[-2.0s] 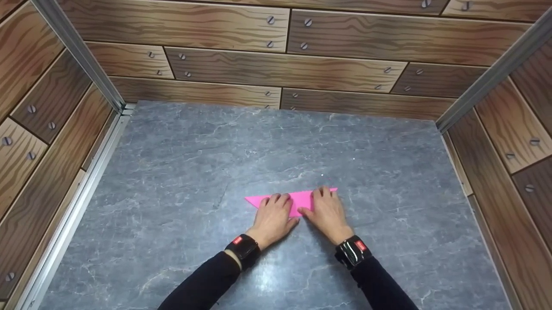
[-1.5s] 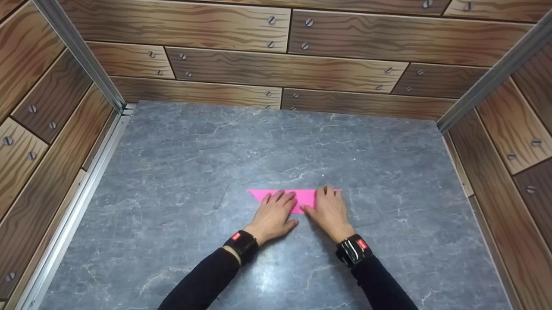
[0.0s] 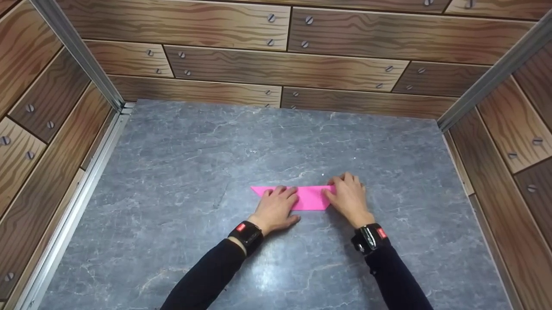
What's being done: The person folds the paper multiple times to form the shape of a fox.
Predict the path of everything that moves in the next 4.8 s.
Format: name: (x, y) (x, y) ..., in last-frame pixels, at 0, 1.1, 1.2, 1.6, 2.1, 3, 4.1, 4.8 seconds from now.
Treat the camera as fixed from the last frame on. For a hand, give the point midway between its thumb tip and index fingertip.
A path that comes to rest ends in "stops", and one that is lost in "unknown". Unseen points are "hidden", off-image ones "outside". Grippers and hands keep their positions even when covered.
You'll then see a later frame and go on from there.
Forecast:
right hand: (334, 191) (325, 203) (324, 204) (320, 210) (316, 215) (314, 219) (313, 229) (311, 236)

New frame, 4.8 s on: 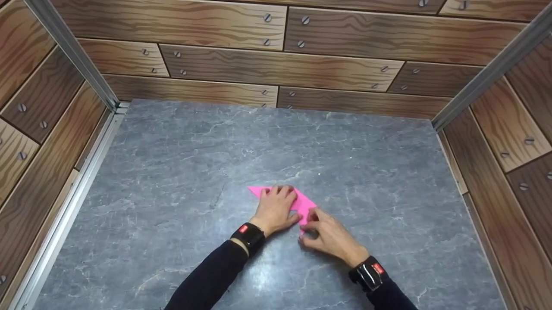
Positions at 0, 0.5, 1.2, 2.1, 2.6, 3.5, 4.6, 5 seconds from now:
right hand: (308, 235) (308, 233) (322, 207) (319, 204) (309, 194) (318, 200) (322, 206) (320, 205)

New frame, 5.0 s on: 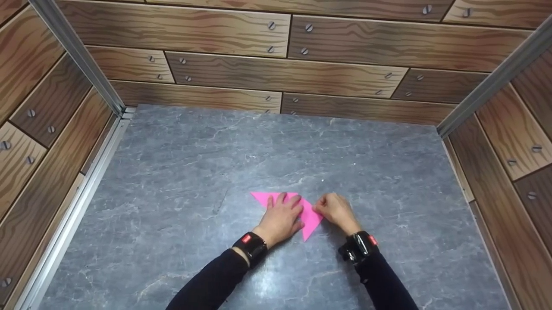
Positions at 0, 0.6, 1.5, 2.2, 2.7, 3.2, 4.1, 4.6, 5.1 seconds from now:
pink origami paper: (305, 208) (305, 208) (304, 208) (304, 209) (303, 207) (300, 202) (293, 199) stops
left hand: (311, 217) (310, 218) (310, 217) (310, 218) (310, 214) (305, 212) (287, 198) (279, 193) (278, 192)
right hand: (323, 211) (320, 208) (322, 207) (335, 219) (317, 213) (316, 209) (309, 206) stops

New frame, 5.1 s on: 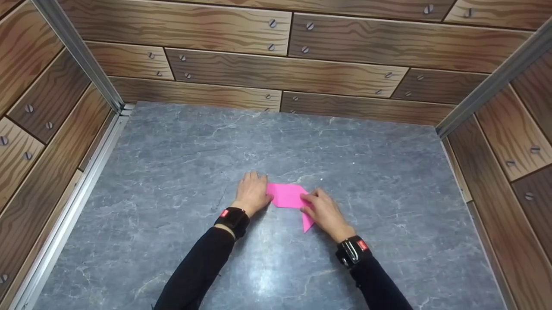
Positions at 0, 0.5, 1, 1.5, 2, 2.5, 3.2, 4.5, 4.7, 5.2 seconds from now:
pink origami paper: (292, 196) (292, 196) (295, 198) (297, 200) (298, 201) (299, 202) stops
left hand: (276, 191) (278, 190) (288, 201) (295, 211) (297, 215) (299, 217) (304, 220) (307, 220) (306, 220) (302, 227)

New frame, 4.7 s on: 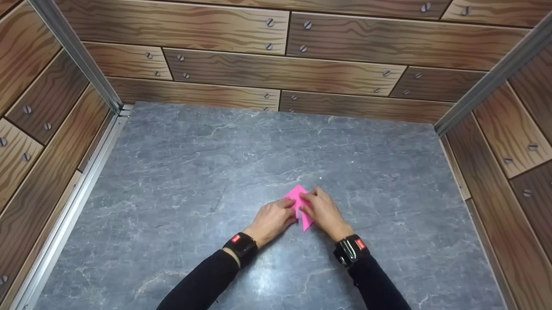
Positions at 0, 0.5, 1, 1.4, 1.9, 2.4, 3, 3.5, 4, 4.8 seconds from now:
left hand: (306, 219) (301, 226) (298, 224) (298, 224) (289, 205) (287, 204) (290, 200) (297, 193) stops

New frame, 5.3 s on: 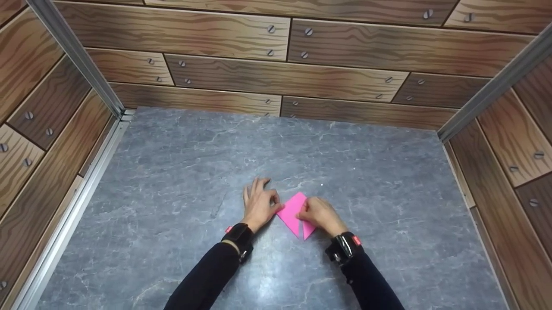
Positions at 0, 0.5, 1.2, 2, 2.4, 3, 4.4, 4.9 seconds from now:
left hand: (289, 208) (283, 213) (283, 214) (283, 214) (283, 213) (284, 208) (282, 209) (299, 221)
right hand: (308, 218) (308, 218) (308, 218) (316, 207) (316, 211) (319, 207) (316, 214) (312, 215)

